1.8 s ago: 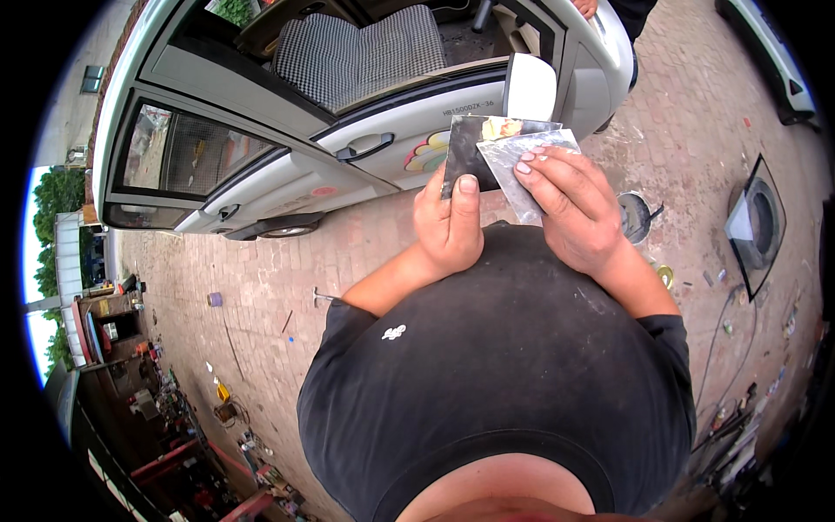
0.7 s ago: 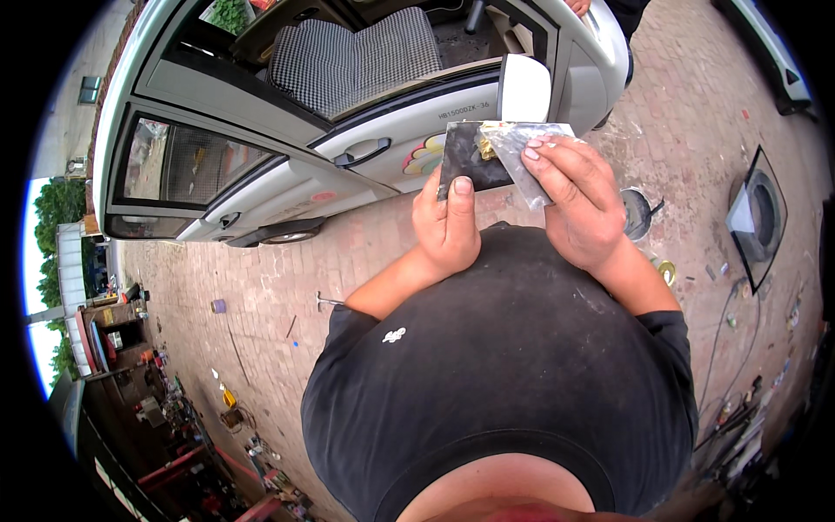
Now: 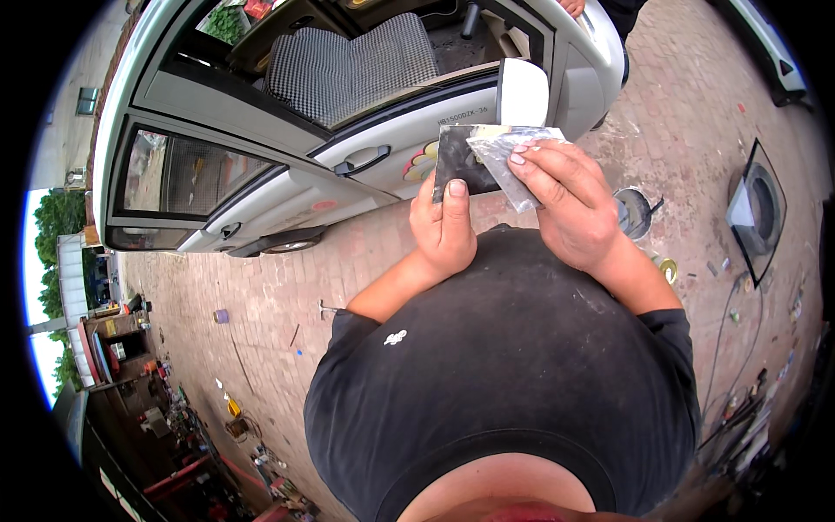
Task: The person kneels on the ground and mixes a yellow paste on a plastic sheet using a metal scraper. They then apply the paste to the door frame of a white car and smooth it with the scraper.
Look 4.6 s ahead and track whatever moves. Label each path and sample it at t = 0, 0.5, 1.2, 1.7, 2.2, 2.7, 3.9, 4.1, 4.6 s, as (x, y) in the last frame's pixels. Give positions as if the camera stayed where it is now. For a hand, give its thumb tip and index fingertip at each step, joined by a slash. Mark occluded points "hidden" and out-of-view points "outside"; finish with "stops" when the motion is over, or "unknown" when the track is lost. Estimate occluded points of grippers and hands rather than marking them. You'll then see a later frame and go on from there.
large rectangular metal mixing plate: (488, 159) (480, 196) (508, 165) (518, 155) (542, 176) (564, 183) (564, 202) (565, 206) (550, 225)
thin metal scraper: (518, 161) (518, 219) (609, 163) (560, 155) (576, 157) (624, 161) (614, 200) (620, 198) (591, 195)
left hand: (453, 184)/(466, 159) (438, 181)/(480, 158) (445, 156)/(479, 141) (498, 192)/(500, 154) (535, 203)/(543, 170) (515, 161)/(540, 146) (522, 177)/(550, 159) (520, 179)/(552, 161) (504, 192)/(534, 182)
right hand: (537, 189)/(517, 160) (518, 271)/(507, 240) (596, 184)/(603, 163) (575, 140)/(561, 127) (599, 134)/(586, 120) (599, 179)/(615, 143) (602, 204)/(558, 160) (594, 184)/(557, 157) (549, 200)/(535, 165)

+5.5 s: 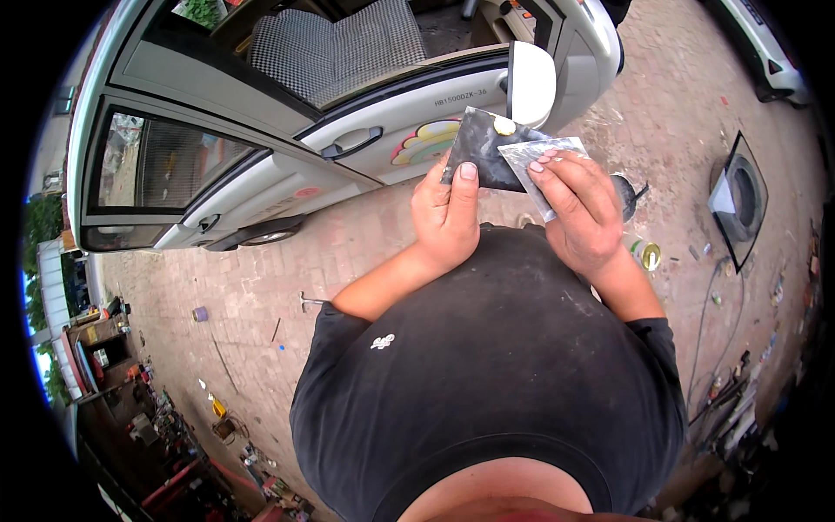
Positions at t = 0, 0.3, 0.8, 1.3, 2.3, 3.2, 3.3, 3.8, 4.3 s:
large rectangular metal mixing plate: (498, 153) (513, 147) (530, 140) (538, 137) (537, 136) (531, 179) (531, 187) (548, 208) (542, 134)
thin metal scraper: (543, 172) (555, 161) (573, 146) (581, 138) (573, 138) (575, 182) (573, 187) (587, 182) (647, 156)
left hand: (465, 168)/(479, 144) (479, 166)/(490, 138) (497, 157)/(504, 128) (507, 155)/(512, 126) (507, 156)/(512, 129) (495, 151)/(520, 139) (497, 155)/(525, 144) (507, 164)/(544, 151) (487, 141)/(511, 128)
right hand: (553, 189)/(540, 166) (559, 179)/(550, 156) (575, 166)/(568, 138) (583, 158)/(577, 131) (584, 162)/(576, 132) (549, 254)/(563, 191) (551, 254)/(563, 199) (584, 209)/(580, 194) (663, 162)/(665, 135)

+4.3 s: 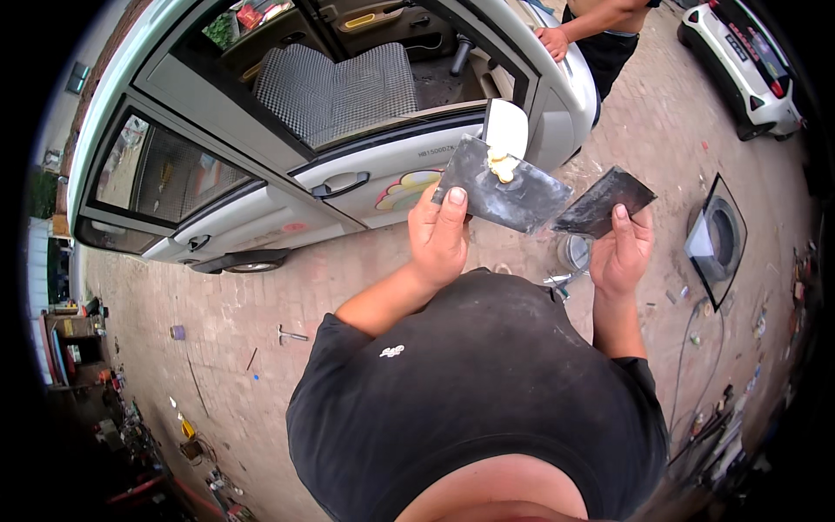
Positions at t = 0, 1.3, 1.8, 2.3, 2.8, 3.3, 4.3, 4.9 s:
large rectangular metal mixing plate: (502, 187) (541, 232) (530, 220) (511, 196) stops
thin metal scraper: (604, 204) (582, 243) (609, 213) (543, 210) (546, 207) (545, 201) (539, 194) (534, 193)
left hand: (454, 192)/(477, 181) (511, 201)/(537, 192) (489, 209)/(506, 203) (486, 211)/(497, 199) (483, 206)/(494, 198) stops
right hand: (619, 208)/(621, 183) (546, 230)/(553, 198) (599, 217)/(602, 202) (550, 228)/(545, 204) (552, 225)/(544, 201) (552, 223)/(542, 197) (553, 218)/(541, 190) (550, 214)/(540, 187)

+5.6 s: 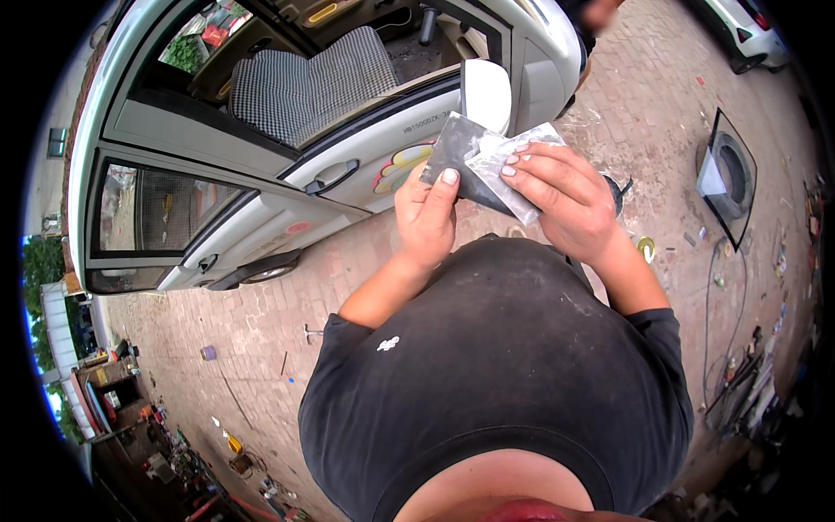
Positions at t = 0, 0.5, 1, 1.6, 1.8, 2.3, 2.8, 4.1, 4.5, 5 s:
large rectangular metal mixing plate: (480, 167) (509, 250) (490, 152) (487, 153) (486, 154) (487, 158) (486, 157) (476, 151) (471, 190) (492, 215)
thin metal scraper: (517, 170) (557, 212) (549, 169) (530, 161) (530, 159) (526, 156) (516, 154) (506, 148) (511, 195) (541, 190)
left hand: (447, 176)/(461, 160) (461, 202)/(506, 183) (459, 175)/(469, 160) (456, 173)/(470, 156) (457, 174)/(468, 158) (460, 179)/(467, 158) (456, 177)/(465, 152) (448, 170)/(456, 151) (431, 172)/(465, 152) (433, 183)/(472, 159)
right hand: (530, 200)/(513, 169) (545, 230)/(548, 219) (563, 186)/(557, 162) (539, 187)/(525, 160) (541, 184)/(524, 156) (542, 182)/(524, 153) (537, 178)/(519, 151) (523, 176)/(501, 147) (505, 274)/(499, 207) (558, 197)/(551, 184)

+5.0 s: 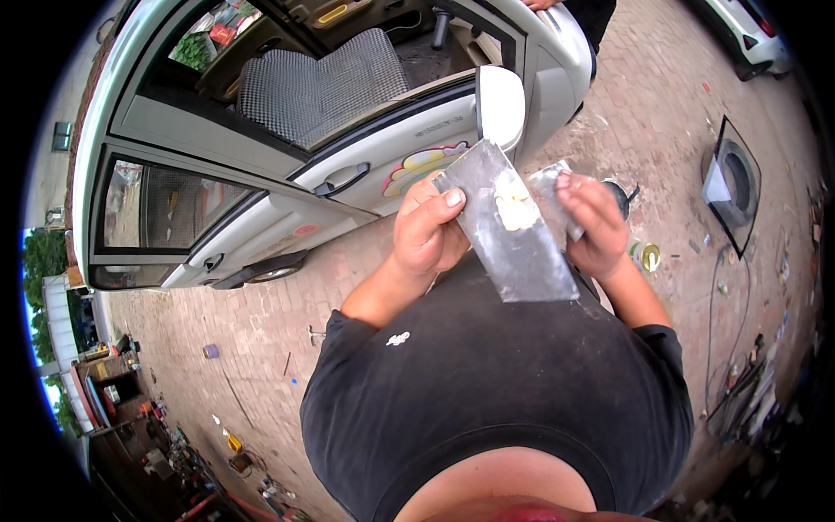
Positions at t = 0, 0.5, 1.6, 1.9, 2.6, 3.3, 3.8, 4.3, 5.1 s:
large rectangular metal mixing plate: (509, 224) (509, 175) (508, 197) (510, 202) (585, 100) (589, 77) (546, 54) (533, 57) (537, 57)
thin metal scraper: (556, 200) (563, 174) (565, 203) (571, 150) (573, 59) (584, 46) (591, 37) (597, 42) (569, 55)
left hand: (452, 192)/(490, 168) (484, 199)/(488, 168) (465, 172)/(490, 155) (468, 175)/(492, 160) (556, 72)/(573, 75) (558, 56)/(570, 55) (506, 56)/(514, 42) (505, 67)/(511, 55) (529, 75)/(523, 63)
right hand: (572, 206)/(565, 194) (582, 163)/(571, 146) (540, 196)/(538, 154) (502, 195)/(506, 159) (557, 69)/(548, 60) (555, 55)/(547, 57) (596, 34)/(586, 33) (601, 44)/(603, 28) (576, 69)/(564, 49)

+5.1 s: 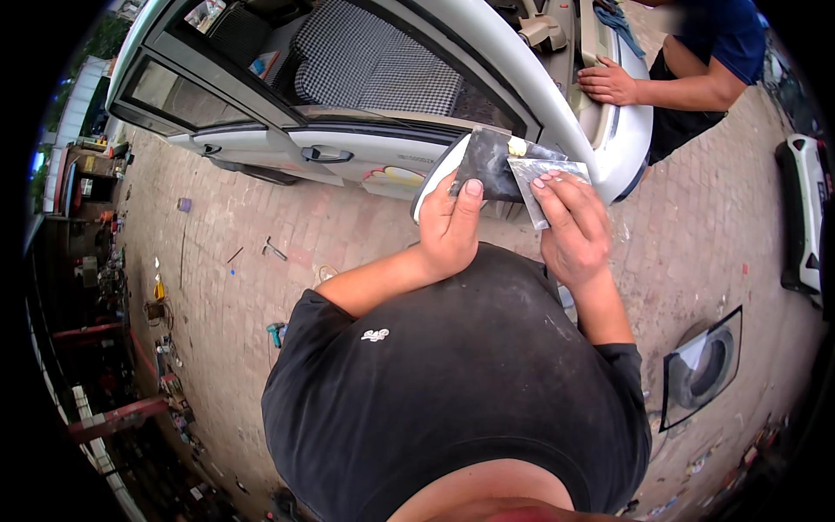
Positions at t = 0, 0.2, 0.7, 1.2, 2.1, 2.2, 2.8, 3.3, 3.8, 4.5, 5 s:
large rectangular metal mixing plate: (506, 168) (499, 165) (498, 166) (495, 165) (499, 162) (500, 165) (500, 166) (501, 170) (504, 171) (513, 237) (522, 196)
thin metal scraper: (548, 187) (543, 185) (541, 179) (536, 175) (537, 168) (542, 169) (539, 170) (537, 171) (541, 172) (549, 246) (609, 205)
left hand: (474, 188)/(491, 166) (468, 185)/(484, 163) (465, 184)/(481, 164) (463, 183)/(483, 165) (466, 182)/(485, 164) (467, 182)/(486, 163) (467, 181)/(482, 175) (467, 186)/(488, 169) (472, 186)/(484, 185) (474, 194)/(510, 185) (467, 176)/(503, 159)

